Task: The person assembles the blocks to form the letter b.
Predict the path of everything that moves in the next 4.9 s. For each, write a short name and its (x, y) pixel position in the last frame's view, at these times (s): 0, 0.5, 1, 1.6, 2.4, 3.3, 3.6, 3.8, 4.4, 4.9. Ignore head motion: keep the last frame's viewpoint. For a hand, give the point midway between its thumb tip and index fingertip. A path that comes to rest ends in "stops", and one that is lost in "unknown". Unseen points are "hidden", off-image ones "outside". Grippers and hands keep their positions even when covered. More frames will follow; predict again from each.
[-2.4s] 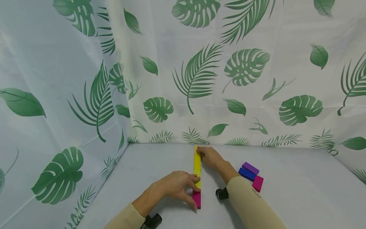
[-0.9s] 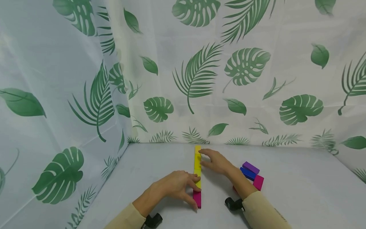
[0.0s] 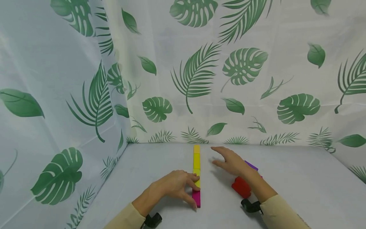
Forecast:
purple block: (251, 165) (251, 165) (251, 165) (251, 165) (251, 165) (247, 165) (247, 164) (248, 164) (247, 162) (241, 158)
right hand: (218, 155) (228, 153) (236, 153) (243, 157) (248, 162) (250, 164) (250, 163) (250, 163) (250, 162) (242, 158)

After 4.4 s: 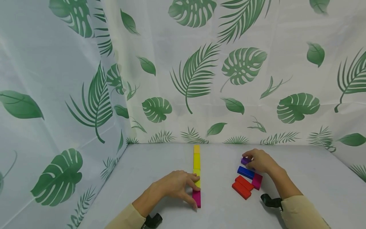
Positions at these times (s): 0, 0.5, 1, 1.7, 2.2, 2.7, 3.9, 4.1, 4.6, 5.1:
purple block: (247, 162) (240, 157) (231, 158) (221, 163) (216, 167) (214, 168) (210, 166) (210, 166) stops
right hand: (250, 161) (242, 157) (234, 157) (224, 162) (219, 167) (217, 169) (214, 167) (213, 166) stops

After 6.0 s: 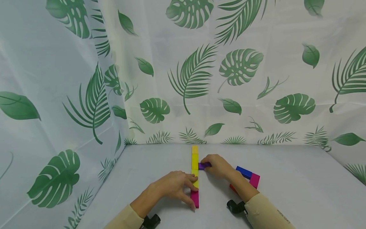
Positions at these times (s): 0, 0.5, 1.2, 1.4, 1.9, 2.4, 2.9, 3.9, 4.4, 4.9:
blue block: (244, 172) (244, 172) (244, 172) (244, 172) (244, 172) (244, 172) (244, 172) (243, 173) (242, 173) (237, 169)
right hand: (208, 166) (208, 166) (210, 161) (212, 159) (223, 157) (229, 159) (235, 162) (243, 171) (243, 172) (238, 168)

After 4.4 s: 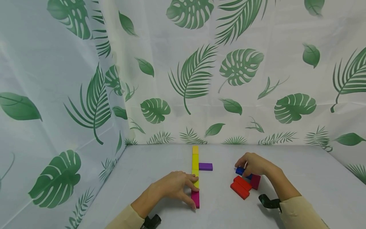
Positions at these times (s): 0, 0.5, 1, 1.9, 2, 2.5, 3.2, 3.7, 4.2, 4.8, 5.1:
blue block: (243, 173) (238, 169) (232, 167) (226, 167) (225, 167) (222, 168) stops
right hand: (244, 172) (239, 168) (234, 167) (229, 167) (228, 167) (226, 168) (224, 168) stops

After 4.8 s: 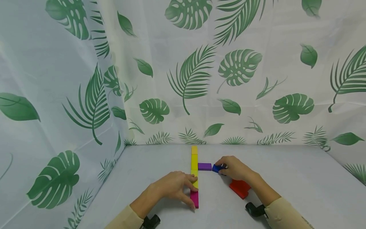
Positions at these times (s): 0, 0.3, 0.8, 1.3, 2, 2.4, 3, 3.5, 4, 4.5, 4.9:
right hand: (222, 168) (222, 169) (222, 169) (222, 170) (223, 168) (229, 165) (237, 167) (239, 171) (239, 179) (241, 189) (243, 192)

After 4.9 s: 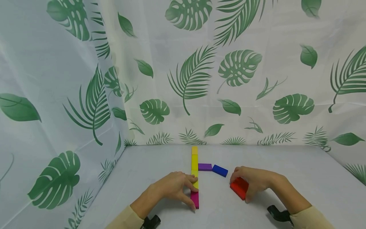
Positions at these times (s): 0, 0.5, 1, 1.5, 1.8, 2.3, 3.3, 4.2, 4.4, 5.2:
red block: (238, 191) (237, 190) (235, 186) (232, 181) (232, 182) stops
right hand: (243, 192) (243, 190) (240, 186) (236, 181) (236, 183) stops

